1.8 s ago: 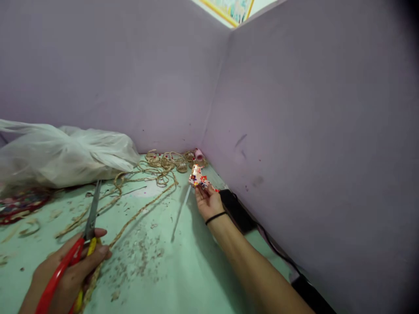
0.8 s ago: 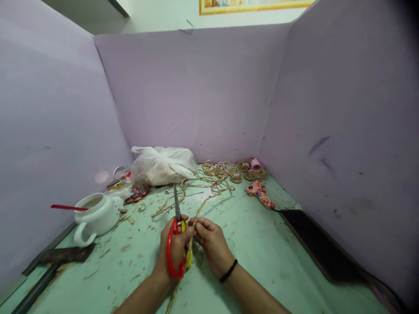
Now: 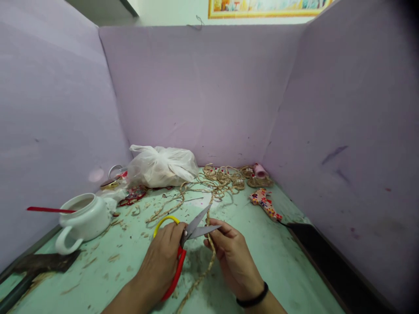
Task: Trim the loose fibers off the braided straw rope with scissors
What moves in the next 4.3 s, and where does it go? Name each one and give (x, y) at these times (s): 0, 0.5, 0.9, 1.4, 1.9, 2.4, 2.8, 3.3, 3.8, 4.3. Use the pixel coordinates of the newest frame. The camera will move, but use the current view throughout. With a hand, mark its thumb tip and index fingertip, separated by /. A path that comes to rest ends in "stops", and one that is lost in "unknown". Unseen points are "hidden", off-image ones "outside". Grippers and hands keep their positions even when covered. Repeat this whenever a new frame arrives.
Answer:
red and yellow scissors: (185, 235) (185, 234) (186, 234) (184, 233) (182, 231) (184, 233) (184, 232) (170, 229) (181, 242) (182, 242)
braided straw rope: (209, 235) (209, 238) (209, 237) (208, 231) (214, 225) (210, 228) (209, 227) (187, 245) (194, 244) (202, 236)
left hand: (178, 244)/(188, 228) (171, 243)/(185, 228) (171, 243)/(185, 229) (174, 242)/(186, 232) (170, 240)/(184, 224) (172, 244)/(185, 226) (170, 241)/(183, 226) (186, 238)/(180, 231) (197, 259)/(189, 247) (193, 255)/(189, 249)
right hand: (208, 228)/(208, 221) (205, 233)/(206, 223) (207, 232)/(204, 229) (206, 231)/(205, 223) (214, 235)/(209, 209) (213, 238)/(198, 226) (213, 241)/(205, 240) (182, 260)/(185, 231) (188, 243)/(191, 230) (200, 232)/(200, 222)

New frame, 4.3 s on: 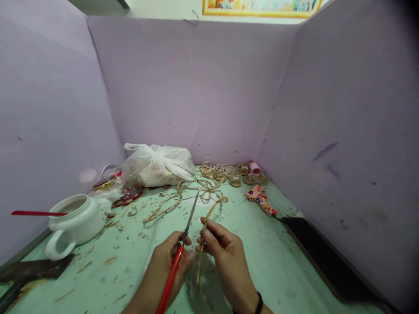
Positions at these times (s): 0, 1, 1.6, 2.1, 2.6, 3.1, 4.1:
red and yellow scissors: (183, 241) (184, 232) (168, 228) (175, 232) (178, 236) (179, 242) (183, 232)
braided straw rope: (203, 234) (215, 231) (197, 238) (193, 243) (197, 248) (201, 243) (208, 236)
left hand: (194, 253)/(189, 247) (172, 242)/(182, 232) (186, 236)/(180, 229) (194, 245)/(185, 237) (196, 249)/(187, 242) (196, 254)/(189, 249) (170, 242)/(181, 229)
right hand: (201, 229)/(200, 220) (208, 225)/(205, 220) (193, 241)/(196, 234) (191, 245)/(190, 235) (201, 243)/(199, 221) (204, 229)/(207, 223) (206, 231)/(199, 227)

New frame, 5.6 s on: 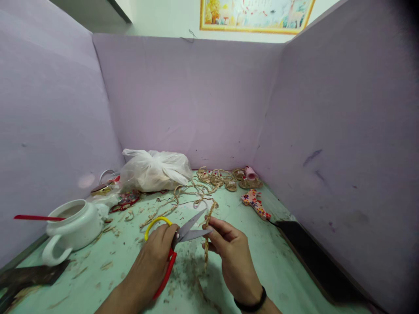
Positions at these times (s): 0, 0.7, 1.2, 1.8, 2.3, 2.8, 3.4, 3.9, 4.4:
red and yellow scissors: (177, 236) (178, 236) (175, 235) (170, 236) (173, 244) (179, 238) (181, 238) (180, 239) (180, 242)
braided straw rope: (206, 231) (206, 233) (206, 231) (187, 248) (194, 245) (207, 239) (214, 220) stops
left hand: (170, 244)/(181, 232) (166, 243)/(178, 236) (170, 242)/(178, 236) (188, 252)/(182, 243) (195, 263)/(184, 255) (172, 252)/(181, 244) (166, 250)/(177, 238) (168, 251)/(178, 245) (176, 253)/(182, 255)
right hand: (205, 227)/(204, 220) (202, 233)/(197, 226) (203, 231)/(200, 224) (186, 247)/(185, 234) (189, 243)/(190, 234) (203, 230)/(201, 219) (210, 222)/(209, 211) stops

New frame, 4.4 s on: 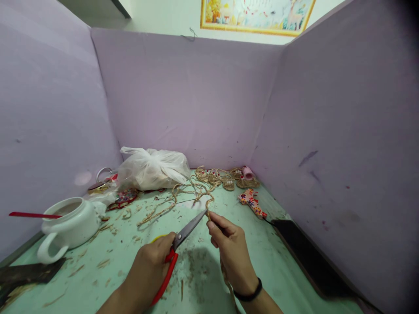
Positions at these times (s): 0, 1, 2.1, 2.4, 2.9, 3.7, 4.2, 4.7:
red and yellow scissors: (177, 240) (165, 235) (179, 244) (180, 242) (180, 243) (179, 243) (170, 240) (166, 233)
braided straw rope: (209, 216) (179, 246) (214, 229) (214, 226) (212, 225) (211, 225) (205, 232) (180, 246)
left hand: (174, 250)/(179, 252) (184, 248)/(177, 242) (167, 255)/(175, 240) (167, 253)/(176, 238) (165, 252)/(178, 238) (165, 253)/(177, 237) (181, 244)/(178, 237) (182, 242)/(174, 234)
right hand: (208, 223)/(205, 211) (178, 252)/(177, 240) (212, 221)/(215, 209) (216, 221)/(217, 206) (213, 223)/(213, 207) (212, 224)/(214, 208) (201, 228)/(205, 213) (181, 249)/(182, 238)

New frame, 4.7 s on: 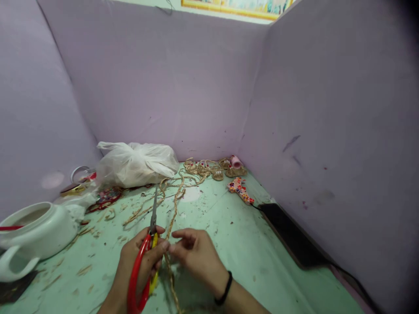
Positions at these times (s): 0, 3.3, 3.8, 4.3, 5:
colorful patterned glue gun: (240, 189) (226, 183) (225, 185) stops
braided straw rope: (168, 242) (161, 235) stops
left hand: (169, 239)/(161, 231) (161, 232)/(155, 229) (165, 231)/(157, 227) unknown
right hand: (169, 245)/(170, 234) (234, 194)/(226, 198) (233, 203)/(227, 202) (232, 201)/(228, 205) (229, 191)/(228, 190)

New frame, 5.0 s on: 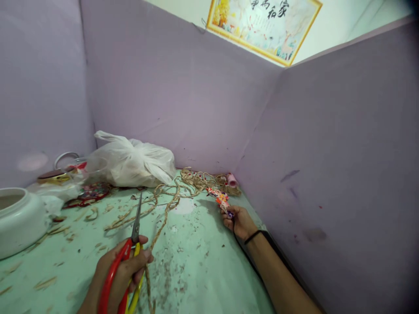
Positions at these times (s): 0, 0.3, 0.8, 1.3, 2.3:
red and yellow scissors: (134, 240) (134, 239) (135, 238) (145, 243) (140, 242)
colorful patterned glue gun: (221, 201) (217, 199) (215, 201) (218, 210) (218, 210)
braided straw rope: (151, 249) (150, 249) (151, 248) (158, 259) (168, 273)
left hand: (154, 246)/(146, 239) (153, 246)/(147, 240) (153, 245)/(146, 239) (163, 257)/(155, 247) (159, 250)/(149, 242)
right hand: (227, 210)/(225, 209) (228, 214)/(223, 212) (223, 212)/(221, 211) (173, 247)/(170, 244) (168, 266)/(166, 262)

